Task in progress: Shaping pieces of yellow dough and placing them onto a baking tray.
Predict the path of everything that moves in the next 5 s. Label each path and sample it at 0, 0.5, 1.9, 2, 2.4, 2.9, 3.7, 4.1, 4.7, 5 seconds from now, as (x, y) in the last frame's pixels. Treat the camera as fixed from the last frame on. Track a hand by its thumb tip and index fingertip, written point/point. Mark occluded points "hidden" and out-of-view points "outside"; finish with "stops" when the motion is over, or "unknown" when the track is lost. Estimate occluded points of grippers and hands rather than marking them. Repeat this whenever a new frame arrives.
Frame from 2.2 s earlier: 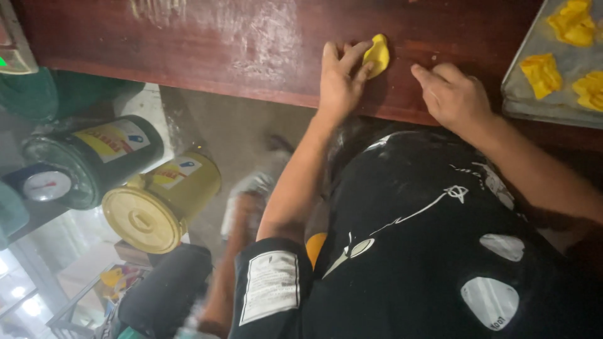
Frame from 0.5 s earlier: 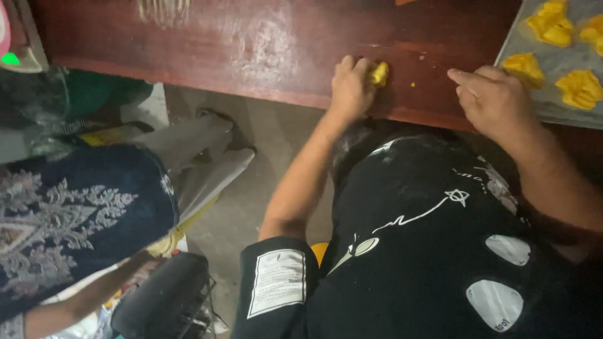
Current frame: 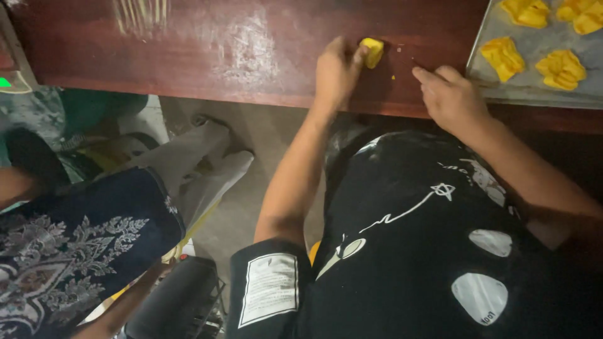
folded yellow dough piece: (372, 52) (377, 51) (404, 63) (422, 64) (477, 64) outside outside stops
left hand: (366, 53)/(355, 47) (372, 59)/(366, 56) (422, 54)/(431, 38) (449, 61)/(455, 41) (534, 66)/(525, 38) (365, 80)/(340, 61) (361, 77)/(329, 70) (360, 79)/(328, 70) (357, 80)/(330, 72) (355, 36)/(323, 23)
right hand: (424, 89)/(416, 70) (402, 77)/(392, 59) (452, 62)/(441, 53) (474, 71)/(466, 55) (582, 68)/(583, 46) outside outside outside outside (577, 45)/(599, 25)

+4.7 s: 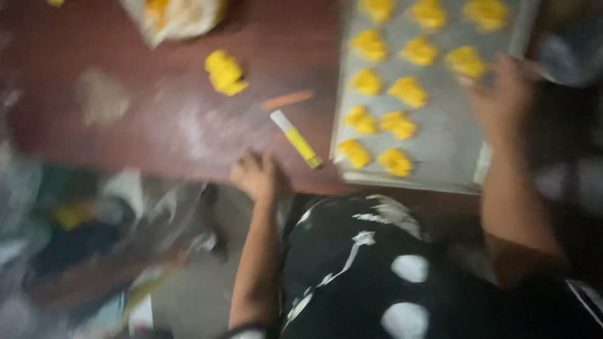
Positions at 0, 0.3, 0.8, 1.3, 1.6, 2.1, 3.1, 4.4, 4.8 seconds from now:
plastic bag of orange filling: (174, 17) (174, 17) (174, 17) (174, 17) (174, 17) outside hidden outside outside
yellow dough lump: hidden hidden hidden hidden hidden hidden (123, 2) (93, 18) (93, 18)
yellow dough lump: hidden hidden hidden hidden hidden hidden hidden outside (84, 3)
left hand: (273, 156)/(252, 148) (266, 125)/(240, 115) (226, 115)/(206, 101) (206, 161)/(186, 147) (174, 147)/(152, 134) (90, 1)/outside (154, 25)/outside outside (117, 33)/(99, 4)
right hand: (467, 89)/(498, 62) (423, 141)/(434, 128) (360, 179)/(367, 171) (276, 125)/(283, 109) (214, 135)/(217, 121) outside (250, 125)/(260, 120) (252, 137)/(267, 139) (252, 131)/(272, 131)

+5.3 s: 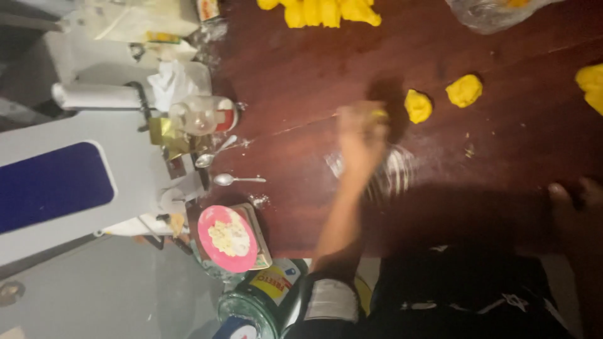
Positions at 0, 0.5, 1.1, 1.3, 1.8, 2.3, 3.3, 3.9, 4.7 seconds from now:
yellow dough lump: (379, 115) (431, 67) stops
yellow dough lump: (360, 11) (377, 10) (356, 147) (389, 81) (381, 52) stops
yellow dough lump: hidden hidden hidden hidden (334, 14) (337, 107) (389, 88) stops
yellow dough lump: hidden hidden hidden hidden hidden hidden (374, 85) (403, 91) (403, 91)
yellow dough lump: hidden hidden hidden hidden hidden hidden hidden (318, 22) (350, 81)
yellow dough lump: hidden hidden hidden hidden hidden hidden hidden outside (321, 8)
left hand: (379, 120)/(380, 108) (390, 17)/outside (346, 143)/(344, 139) (379, 83)/(367, 65) (342, 52)/(329, 37) (353, 110)/(341, 98) (385, 105)/(374, 87) (325, 29)/(320, 24) (325, 54)/(322, 49)
right hand: (551, 188)/(587, 186) (559, 197)/(578, 193) (550, 181)/(586, 181) (552, 185)/(586, 182) (558, 187)/(580, 187) (552, 180)/(585, 178) (558, 180)/(591, 178) (560, 191)/(583, 189) (562, 182)/(585, 181)

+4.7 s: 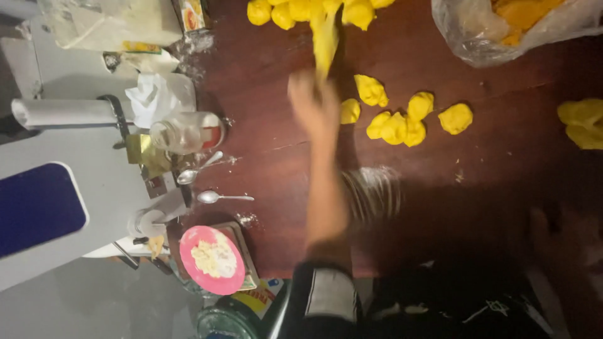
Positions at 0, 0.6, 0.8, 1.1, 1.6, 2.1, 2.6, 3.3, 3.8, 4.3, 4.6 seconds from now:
yellow dough lump: (324, 42) (322, 113) stops
yellow dough lump: (358, 13) (358, 13) outside (364, 122) (449, 123) (449, 123) hidden hidden hidden hidden hidden
yellow dough lump: hidden hidden hidden hidden outside (375, 91) (431, 118) stops
yellow dough lump: hidden hidden hidden hidden outside outside outside (470, 114) (483, 124) stops
yellow dough lump: hidden hidden hidden hidden (348, 12) (348, 12) (348, 12) (348, 12) (329, 5) (350, 106) (511, 153)
left hand: (324, 85)/(321, 79) (396, 54)/(373, 15) (386, 18)/outside (361, 127)/(352, 119) (404, 19)/outside (390, 102)/(384, 90) (437, 19)/outside (462, 163)/(464, 133) (344, 21)/outside (344, 105)/(344, 101) (430, 162)/(430, 124)
right hand: (538, 217)/(558, 216) (543, 214)/(558, 213) (542, 220)/(566, 218) (535, 215)/(559, 216) (527, 214)/(551, 217) (529, 210)/(553, 210) (516, 222)/(538, 222) (516, 207)/(535, 207) (520, 217)/(542, 217) (525, 218)/(539, 210) (515, 200)/(530, 196)

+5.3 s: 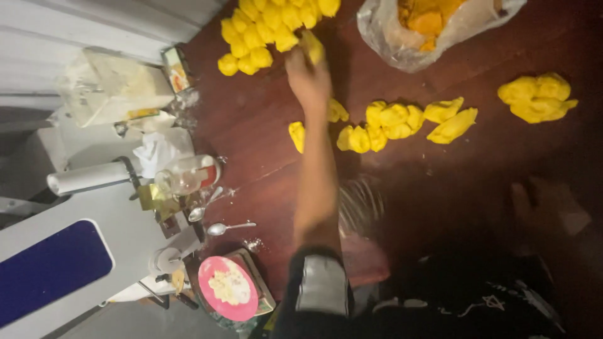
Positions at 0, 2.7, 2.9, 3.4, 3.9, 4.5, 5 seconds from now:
yellow dough lump: (227, 65) (227, 64) (257, 92) hidden hidden hidden hidden
yellow dough lump: hidden (267, 47) (267, 47) hidden hidden (275, 26) (307, 60)
yellow dough lump: hidden (207, 55) (207, 55) (207, 55) (207, 55) (207, 55) (224, 48)
left hand: (319, 62)/(308, 48) (233, 66)/(219, 57) (269, 89)/(260, 82) (332, 140)/(321, 123) (317, 156)/(309, 142) (291, 27)/(269, 12) (328, 87)/(320, 76)

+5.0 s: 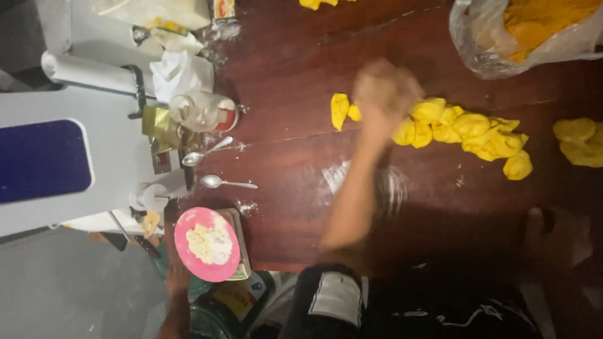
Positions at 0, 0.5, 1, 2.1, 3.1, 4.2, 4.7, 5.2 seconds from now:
yellow dough lump: (393, 51) (423, 114) (423, 114) hidden hidden hidden hidden hidden
yellow dough lump: (308, 1) outside (428, 223) outside outside outside outside outside
pinch of orange filling: hidden hidden hidden (485, 80) (560, 175) outside hidden hidden
left hand: (406, 91)/(403, 75) (316, 9)/outside (406, 196)/(403, 192) (503, 307)/(490, 295) (498, 280)/(487, 260) outside/(596, 305) outside (572, 276)/(575, 271)
right hand: (535, 221)/(547, 222) (535, 224)/(554, 227) (522, 204)/(538, 204) (485, 91)/(484, 69) (579, 177)/(569, 159) outside outside (599, 295)/(598, 285)

